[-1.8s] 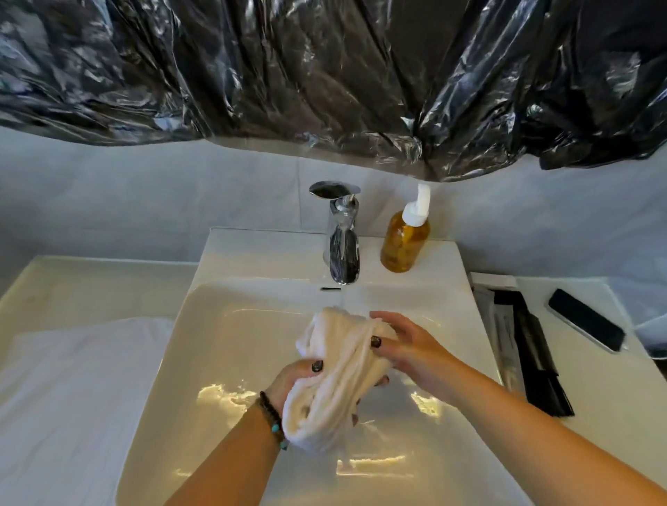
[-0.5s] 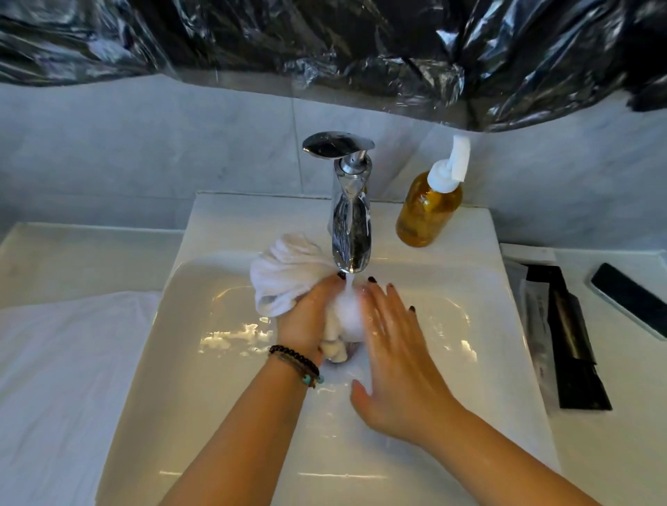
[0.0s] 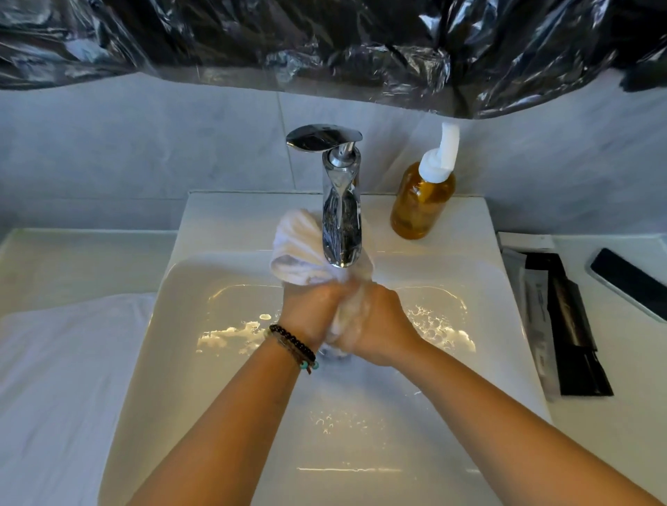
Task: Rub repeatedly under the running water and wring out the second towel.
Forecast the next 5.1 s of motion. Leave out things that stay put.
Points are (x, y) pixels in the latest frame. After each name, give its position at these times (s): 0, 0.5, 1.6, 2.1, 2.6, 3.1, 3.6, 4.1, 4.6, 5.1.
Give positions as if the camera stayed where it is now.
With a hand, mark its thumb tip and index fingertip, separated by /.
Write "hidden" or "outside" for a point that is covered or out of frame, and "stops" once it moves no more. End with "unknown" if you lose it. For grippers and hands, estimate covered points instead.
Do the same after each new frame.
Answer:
small wet white towel: (323, 273) (334, 325) (326, 312) (320, 287) (329, 283) (232, 305) (224, 341) (437, 332) (373, 322) (342, 336)
left hand: (390, 280)/(388, 278) (347, 296)/(362, 315) (342, 282)/(353, 294) (363, 280)/(356, 273) (351, 284)/(351, 285) (242, 288)/(251, 289) (259, 335)/(257, 334) (360, 284)/(373, 280) (308, 299)/(316, 297) (363, 347)/(368, 327)
right hand: (325, 331)/(336, 304) (376, 317)/(350, 305) (303, 257)/(310, 253) (336, 326)/(360, 270) (327, 354)/(338, 318) (329, 309)/(317, 307) (296, 276)/(297, 286) (476, 296)/(415, 295) (394, 287)/(359, 294) (366, 294)/(337, 267)

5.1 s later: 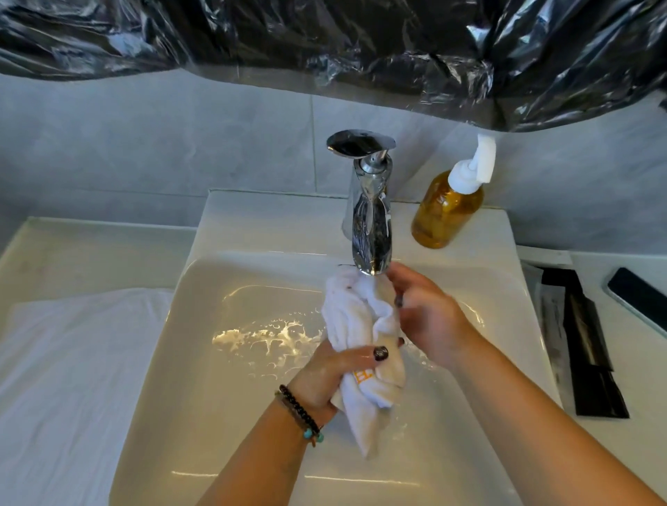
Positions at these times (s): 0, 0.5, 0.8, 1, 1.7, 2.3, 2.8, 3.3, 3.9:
small wet white towel: (363, 344) (367, 343) (368, 337) (346, 301) (330, 303) (291, 316) (369, 304) (320, 301) (311, 305)
left hand: (385, 356)/(387, 336) (404, 358)/(396, 351) (398, 352)/(390, 344) (377, 300)/(370, 291) (365, 299)/(368, 302) (298, 287)/(306, 287) (361, 289)/(386, 298) (322, 288)/(335, 291) (330, 305)/(302, 286)
right hand: (390, 302)/(360, 274) (317, 303)/(342, 295) (331, 281)/(343, 275) (400, 291)/(387, 290) (378, 308)/(375, 332) (349, 271)/(338, 268) (413, 286)/(398, 273) (376, 315)/(366, 320) (355, 312)/(353, 297)

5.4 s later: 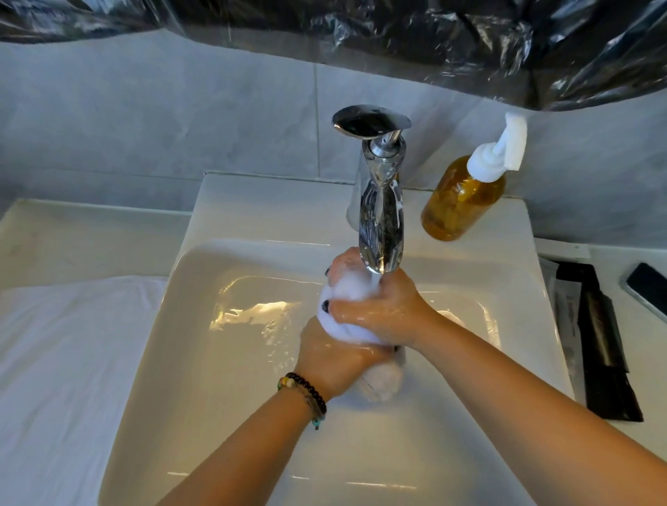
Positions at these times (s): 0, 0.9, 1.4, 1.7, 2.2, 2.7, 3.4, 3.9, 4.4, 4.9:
small wet white towel: (356, 332) (270, 324) (333, 353) (348, 423) outside hidden hidden (380, 472) (359, 386) (370, 372)
left hand: (400, 344)/(377, 319) (314, 326)/(293, 320) (307, 325)/(328, 347) (320, 325)/(297, 371) unknown
right hand: (320, 304)/(332, 274) (354, 382)/(346, 354) (353, 366)/(357, 344) (434, 383)/(446, 343) outside unknown

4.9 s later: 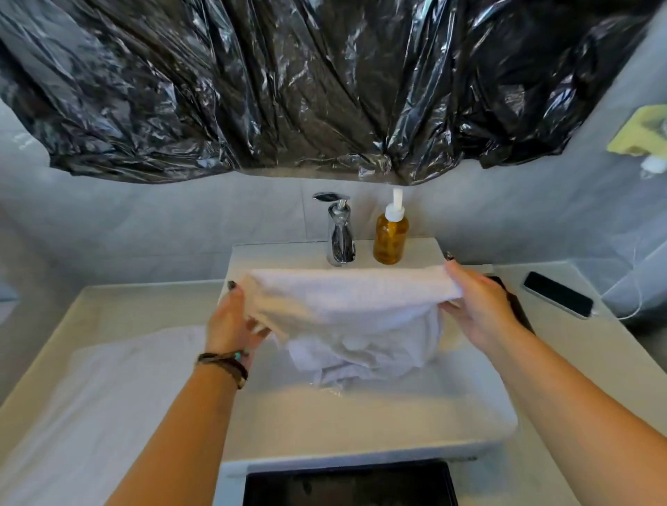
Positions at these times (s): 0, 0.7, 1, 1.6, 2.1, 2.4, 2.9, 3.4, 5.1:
small wet white towel: (349, 318) (353, 320) (356, 268) (359, 288) (343, 263) (355, 338) (349, 366) (350, 336) (323, 336)
left hand: (243, 286)/(257, 287) (269, 271)/(260, 270) (273, 203)/(245, 196) (223, 172)/(225, 169) (210, 181)/(208, 192) (230, 327)/(224, 333) (298, 381)/(297, 350) (275, 309)/(279, 300) (334, 341)/(335, 330)
right hand: (440, 265)/(435, 270) (435, 236)/(426, 239) (489, 146)/(504, 157) (484, 213)/(483, 188) (457, 185)/(477, 199) (475, 313)/(489, 314) (408, 367)/(404, 333) (412, 317)/(407, 312) (352, 319)/(346, 293)

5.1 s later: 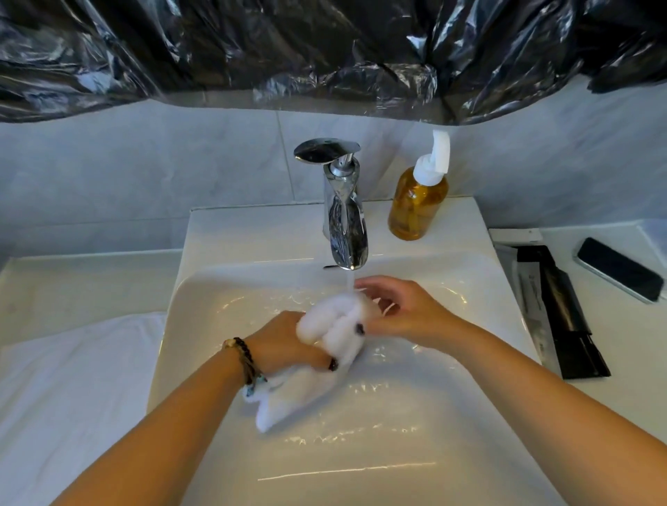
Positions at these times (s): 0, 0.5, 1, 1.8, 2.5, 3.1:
small wet white towel: (318, 355) (335, 363) (356, 374) (346, 333) (331, 295) (329, 294)

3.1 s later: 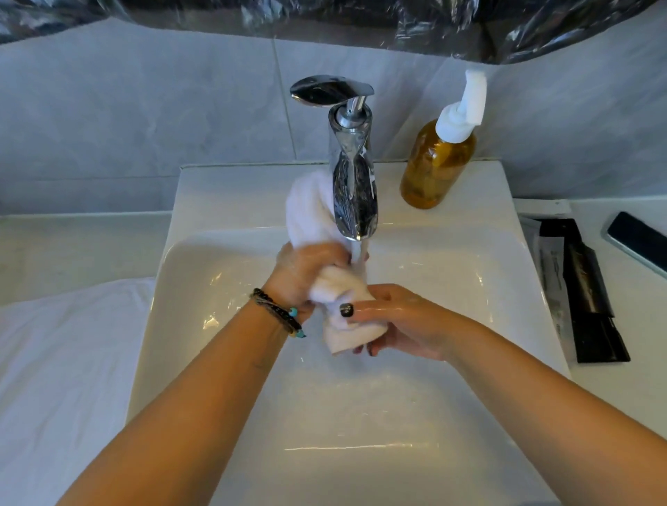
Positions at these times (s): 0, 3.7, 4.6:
small wet white towel: (331, 266) (352, 302) (326, 396)
left hand: (356, 268)/(352, 251) (356, 248)/(379, 270) (377, 389)/(368, 338)
right hand: (331, 324)/(332, 315) (281, 143)/(285, 73) (347, 290)/(306, 274)

